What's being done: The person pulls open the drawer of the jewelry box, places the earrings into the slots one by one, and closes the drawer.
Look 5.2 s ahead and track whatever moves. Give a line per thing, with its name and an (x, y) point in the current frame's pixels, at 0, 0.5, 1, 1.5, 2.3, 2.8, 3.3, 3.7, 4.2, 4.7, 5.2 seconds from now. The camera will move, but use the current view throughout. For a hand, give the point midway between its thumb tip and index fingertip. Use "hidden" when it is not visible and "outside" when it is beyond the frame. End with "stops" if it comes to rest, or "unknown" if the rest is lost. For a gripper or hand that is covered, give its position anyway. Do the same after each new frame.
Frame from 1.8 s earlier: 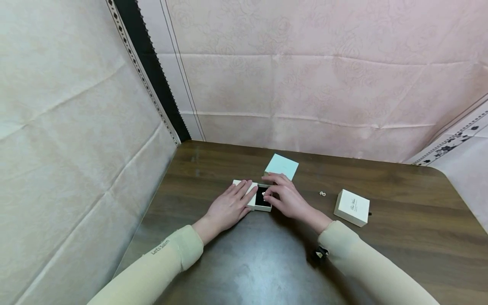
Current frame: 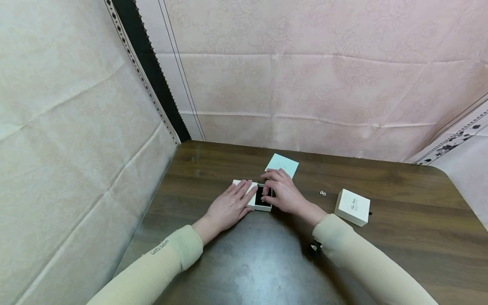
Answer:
right hand: (262, 197) (268, 195) (276, 196) (273, 197) (269, 197) (266, 197) (263, 196) (260, 196) (257, 197) (265, 191) (275, 175)

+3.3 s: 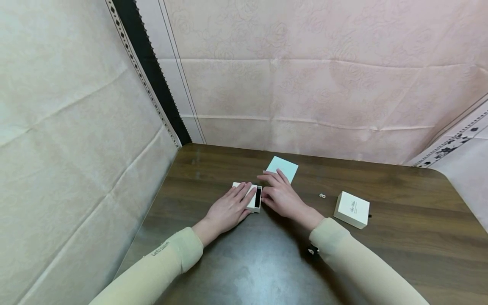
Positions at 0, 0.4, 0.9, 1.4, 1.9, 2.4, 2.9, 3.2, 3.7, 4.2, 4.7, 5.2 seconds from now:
mint green jewelry box with drawer: (281, 169) (281, 169) (281, 169) (281, 169) (280, 172) (279, 173) (279, 173) (279, 173) (283, 179) (285, 188) (288, 194) (288, 195)
right hand: (262, 199) (260, 199) (257, 199) (265, 193) (275, 177) (270, 173) (268, 172) (269, 173) (274, 181) (277, 191) (280, 199) (280, 195)

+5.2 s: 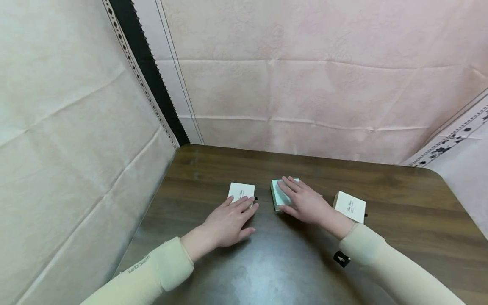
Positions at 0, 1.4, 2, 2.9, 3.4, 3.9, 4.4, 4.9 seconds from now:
left hand: (255, 218) (263, 233) (265, 235) (268, 232) (280, 213) (291, 207) (294, 206) unknown
right hand: (278, 195) (278, 210) (285, 211) (287, 212) (302, 204) (310, 203) (307, 203) (304, 203)

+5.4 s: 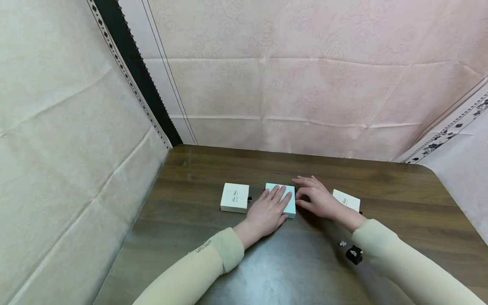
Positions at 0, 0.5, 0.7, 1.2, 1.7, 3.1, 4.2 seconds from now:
right hand: (296, 202) (298, 202) (299, 202) (307, 203) (313, 203) (313, 193) (312, 192)

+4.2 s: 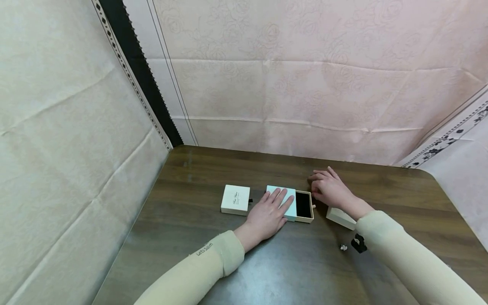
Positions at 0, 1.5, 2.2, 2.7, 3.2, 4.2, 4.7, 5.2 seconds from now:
right hand: (313, 195) (301, 201) (301, 202) (302, 202) (303, 200) (319, 196) stops

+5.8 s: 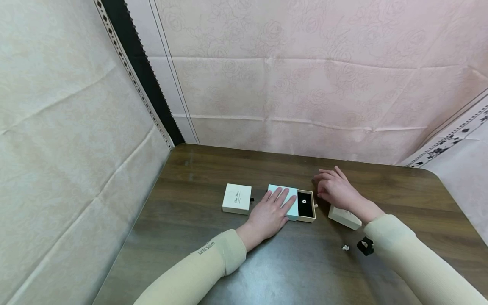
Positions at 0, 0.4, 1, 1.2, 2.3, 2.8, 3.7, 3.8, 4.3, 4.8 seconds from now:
round stud earring: hidden (314, 196) (307, 206) stops
right hand: (319, 196) (315, 197) (307, 207) (306, 209) (305, 209) (304, 209) (305, 207) (304, 205) (313, 196) (316, 206)

